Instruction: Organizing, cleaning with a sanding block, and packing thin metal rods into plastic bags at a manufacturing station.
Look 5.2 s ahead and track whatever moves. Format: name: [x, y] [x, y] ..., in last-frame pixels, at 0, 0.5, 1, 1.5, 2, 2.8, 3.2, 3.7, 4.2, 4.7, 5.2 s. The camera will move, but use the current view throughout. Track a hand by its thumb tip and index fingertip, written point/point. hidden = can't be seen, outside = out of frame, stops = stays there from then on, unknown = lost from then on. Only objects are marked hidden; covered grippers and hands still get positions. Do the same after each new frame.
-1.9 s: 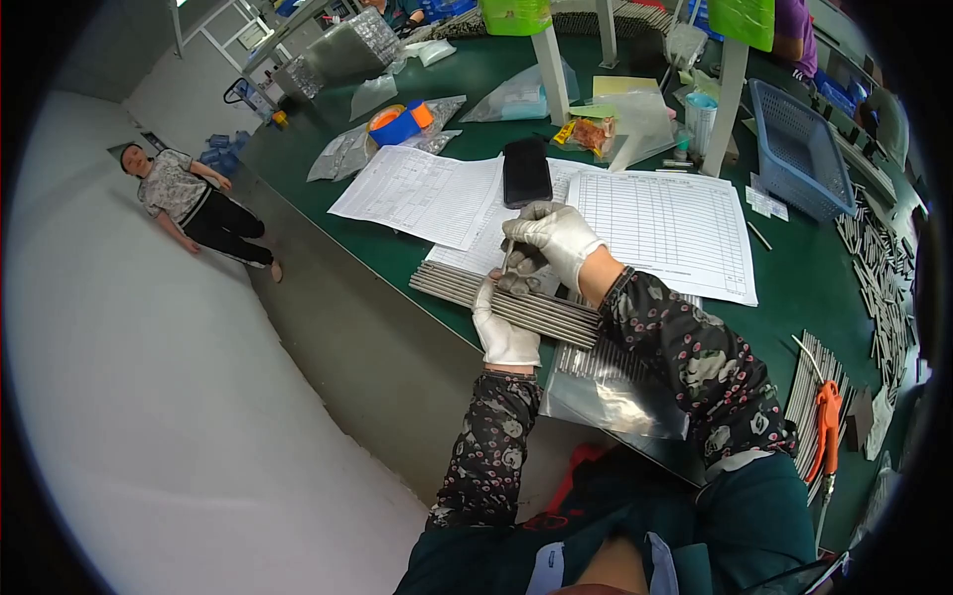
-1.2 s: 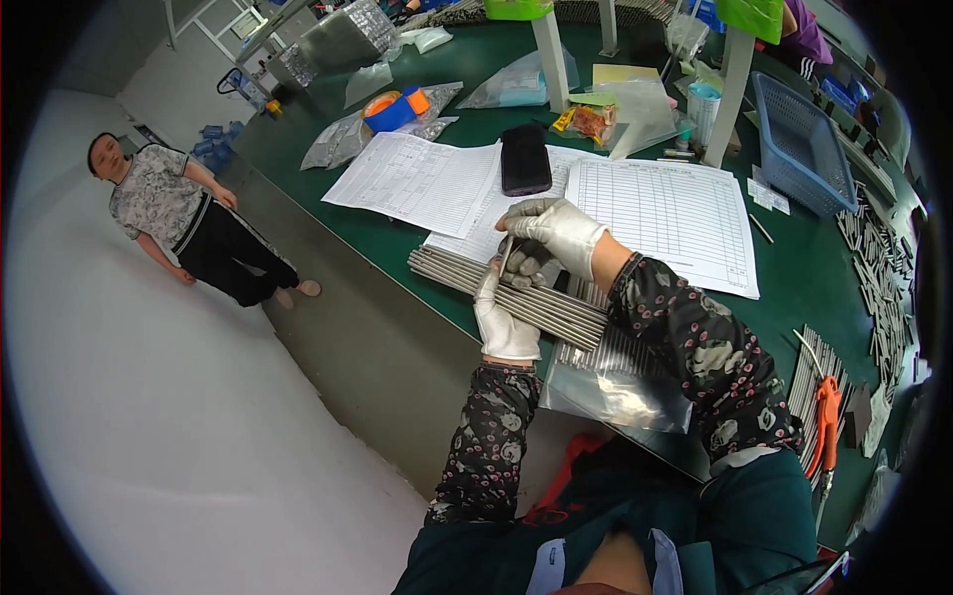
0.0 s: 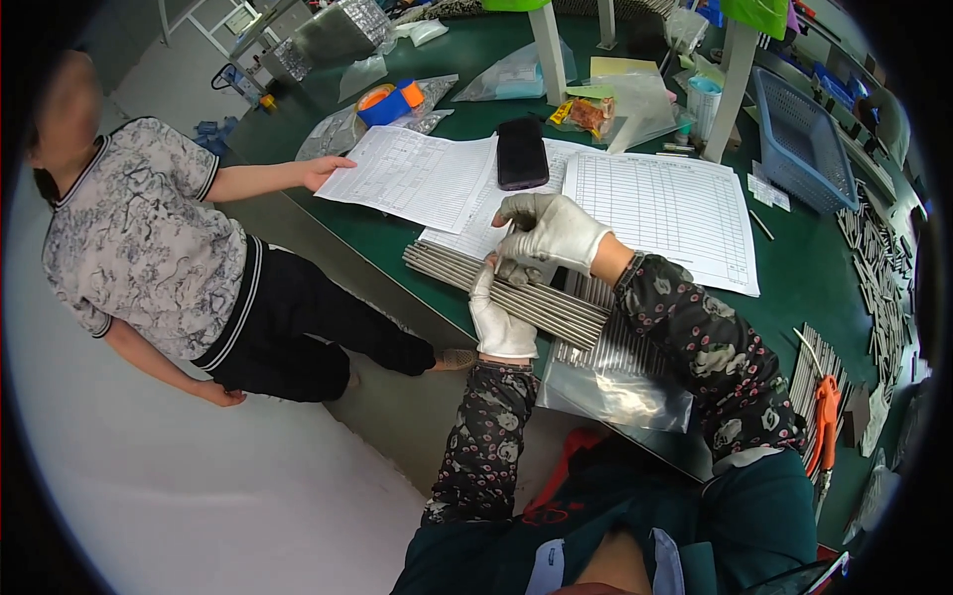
left hand: [486, 260]/[498, 258] [487, 266]/[493, 267] [501, 271]/[505, 268] stops
right hand: [496, 235]/[500, 229] [554, 253]/[553, 248] [571, 278]/[566, 274] [566, 281]/[576, 273] [574, 281]/[582, 273] stops

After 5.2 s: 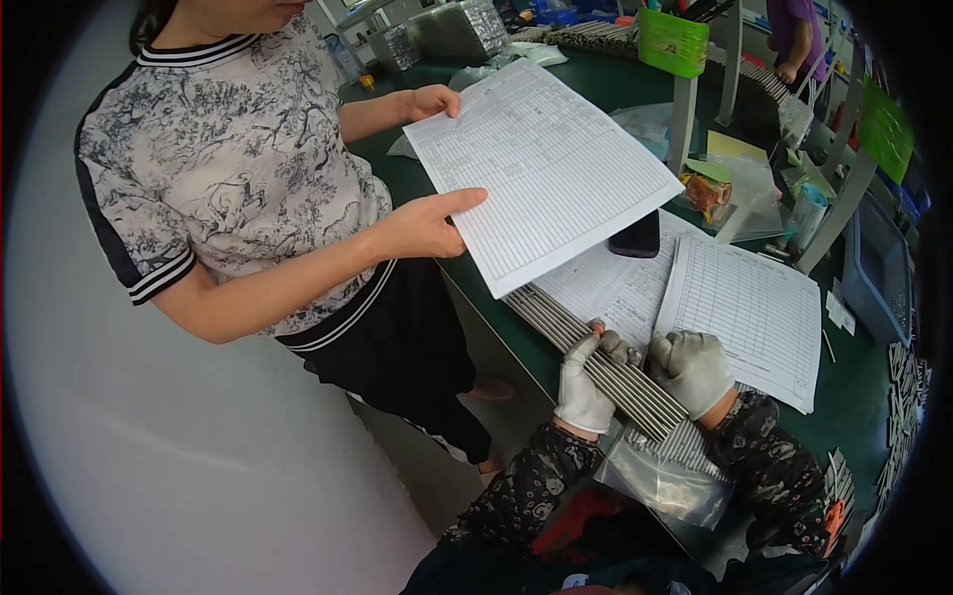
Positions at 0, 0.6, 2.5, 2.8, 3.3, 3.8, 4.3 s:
bundle of long thin metal rods: [596, 360] [595, 364] [829, 491] [832, 477] [840, 473] [798, 464] [772, 462]
orange air blow gun: [834, 518] [834, 518] [834, 518] [826, 500] [871, 488] [869, 502] [866, 502]
left hand: [595, 336]/[598, 332] [579, 325]/[584, 327] [804, 475]/[802, 450] [809, 452]/[811, 434] [816, 450]/[816, 435] [783, 436]/[777, 439] [759, 445]/[755, 444]
right hand: [656, 363]/[664, 356] [643, 359]/[647, 348] [826, 524]/[835, 513] [811, 539]/[821, 532] [845, 532]/[847, 530] unknown

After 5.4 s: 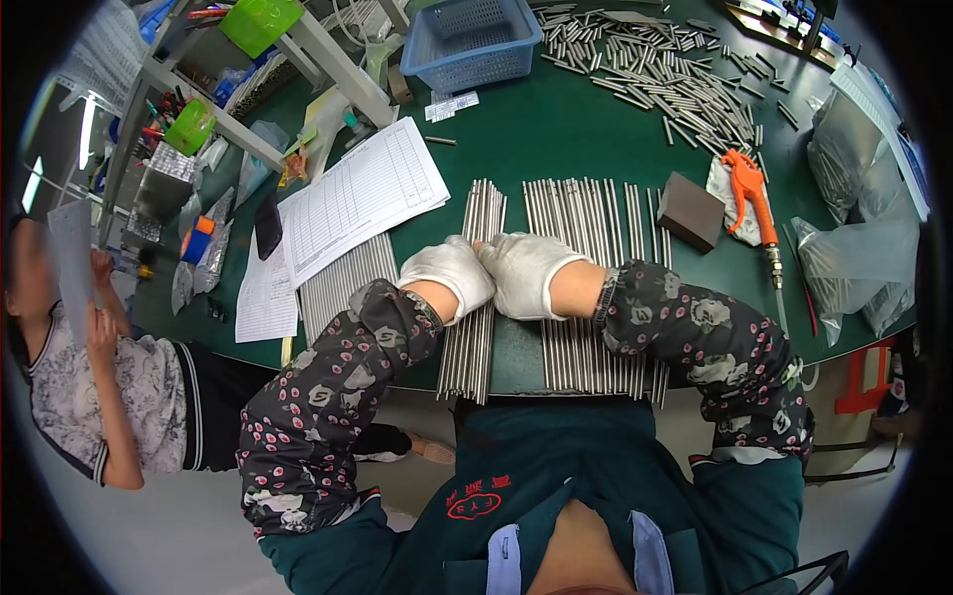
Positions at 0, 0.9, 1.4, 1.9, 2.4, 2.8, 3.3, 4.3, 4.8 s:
bundle of long thin metal rods: [596, 283] [596, 283] [602, 292] [624, 298] [616, 307] [613, 322] [644, 208] [625, 168] [612, 173]
left hand: [484, 271]/[446, 253] [490, 281]/[506, 247] [536, 307]/[584, 249] [593, 340]/[665, 299] [602, 357]/[656, 326] [599, 367]/[648, 334] [691, 243]/[686, 194] [650, 205]/[644, 138] [669, 150]/[643, 124]
right hand: [498, 282]/[481, 245] [665, 322]/[657, 287] [649, 319]/[676, 327] [666, 314]/[682, 326] [661, 387]/[673, 390] [652, 399]/[611, 410] [812, 246]/[731, 266] [583, 161]/[597, 103] [666, 203]/[689, 149]

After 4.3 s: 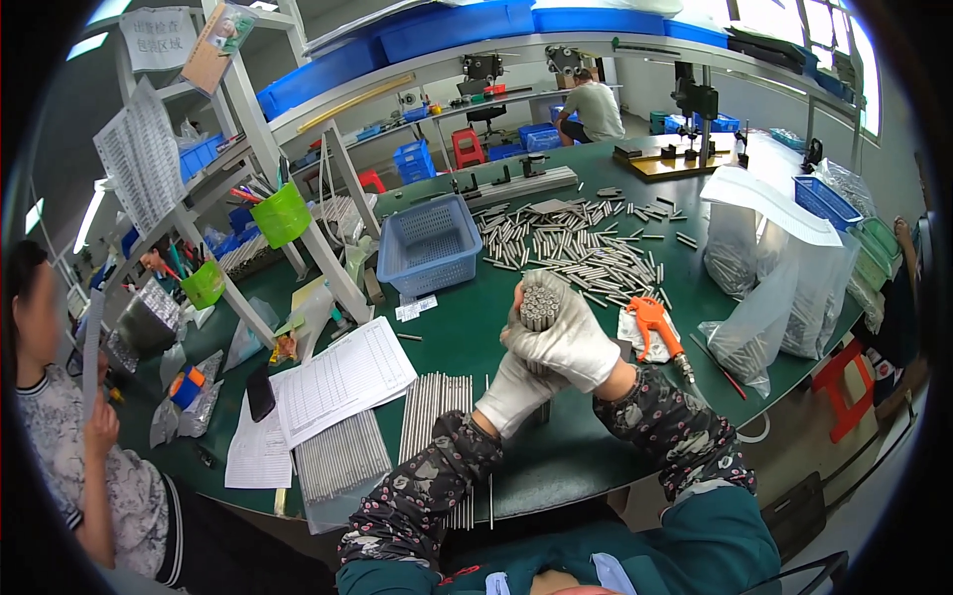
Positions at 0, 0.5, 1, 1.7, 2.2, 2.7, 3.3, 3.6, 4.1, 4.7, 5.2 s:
bundle of long thin metal rods: [539, 339] [531, 345] [529, 340] [536, 333] [532, 345] [507, 349] [470, 520] [519, 564] [499, 560] [501, 562] [513, 559]
orange air blow gun: [654, 320] [654, 320] [654, 320] [654, 320] [654, 320] [648, 320] [702, 347] [665, 534] [673, 523] [663, 522] [669, 509]
brown sanding block: [599, 362] [596, 363] [563, 239] [553, 223] [577, 255] [589, 366] stops
left hand: [562, 359]/[554, 314] [566, 318]/[546, 307] [568, 311]/[548, 299] [563, 306]/[554, 294] [565, 325]/[548, 311] [526, 329]/[513, 321] [527, 542]/[494, 522] [538, 575]/[540, 545] [518, 568]/[518, 541] [520, 573]/[519, 548] [540, 564]/[543, 538]
right hand: [506, 341]/[511, 301] [581, 356]/[594, 310] [579, 286]/[570, 229] [546, 259]/[536, 227] [569, 283]/[566, 260] [651, 334]/[668, 322] [707, 384]/[685, 356] [663, 560]/[633, 524] [669, 548]/[666, 542] [669, 538]/[676, 525] [680, 534]/[694, 531]

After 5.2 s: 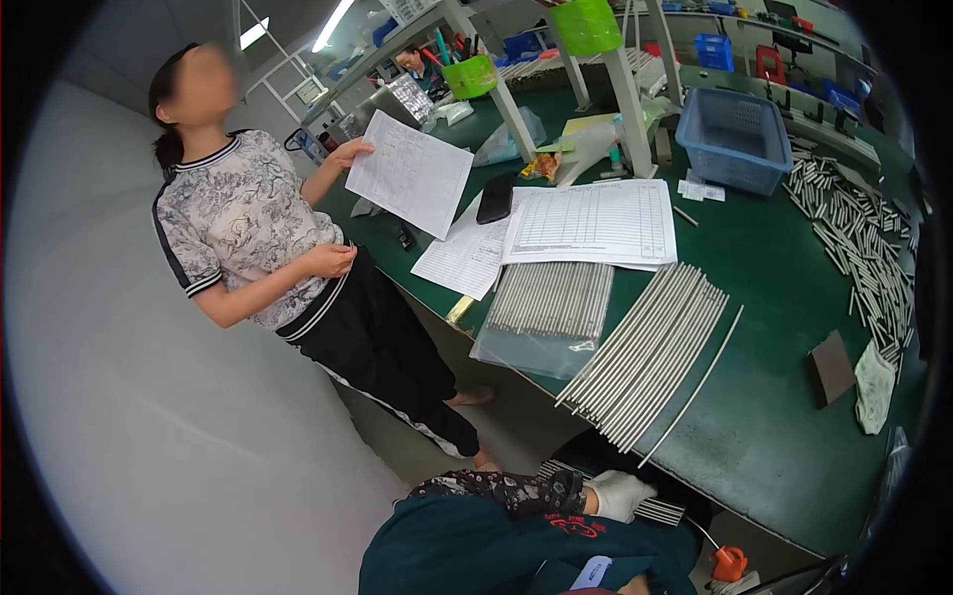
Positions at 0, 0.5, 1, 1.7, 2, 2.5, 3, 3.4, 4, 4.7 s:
bundle of long thin metal rods: [614, 494] hidden hidden hidden [630, 492] [596, 486] [590, 485] [587, 486] [585, 487] hidden
orange air blow gun: [728, 564] hidden hidden hidden [707, 558] [716, 585] [709, 573] stops
right hand: [706, 593]/outside [731, 540]/[738, 549] [748, 498]/[755, 500] [744, 463]/[748, 461] [726, 527]/[729, 523] outside/[715, 586] [693, 589]/[706, 580] [693, 588]/[705, 581] [690, 587]/[704, 580] [689, 589]/[697, 580]

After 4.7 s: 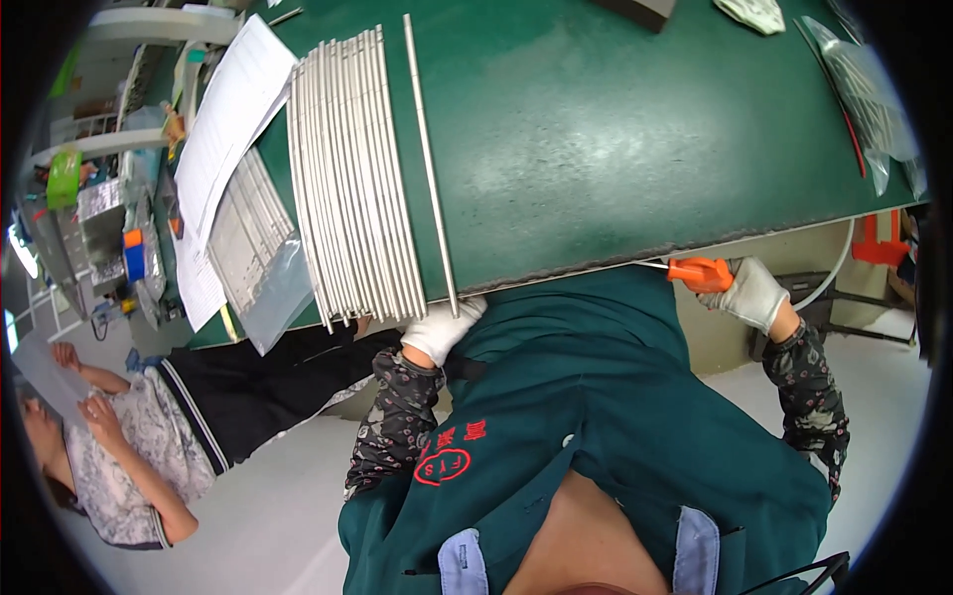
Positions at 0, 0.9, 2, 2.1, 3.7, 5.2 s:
bundle of long thin metal rods: [353, 178] [353, 178] [353, 178] [353, 178] [353, 178] [375, 169]
bundle of long thin metal rods: hidden [381, 319] [400, 318] [401, 313] [484, 60] [490, 124]
orange air blow gun: [700, 274] [636, 304] [625, 299] [628, 289] outside outside
left hand: [465, 308]/[463, 299] [327, 312]/[342, 294] [329, 309]/[352, 285] [328, 304]/[354, 282] [522, 40]/outside [361, 156]/[302, 139]
right hand: [698, 302]/[698, 284] [651, 316]/[646, 283] [640, 308]/[648, 281] [640, 310]/[647, 281] [717, 32]/outside [549, 203]/[518, 115]

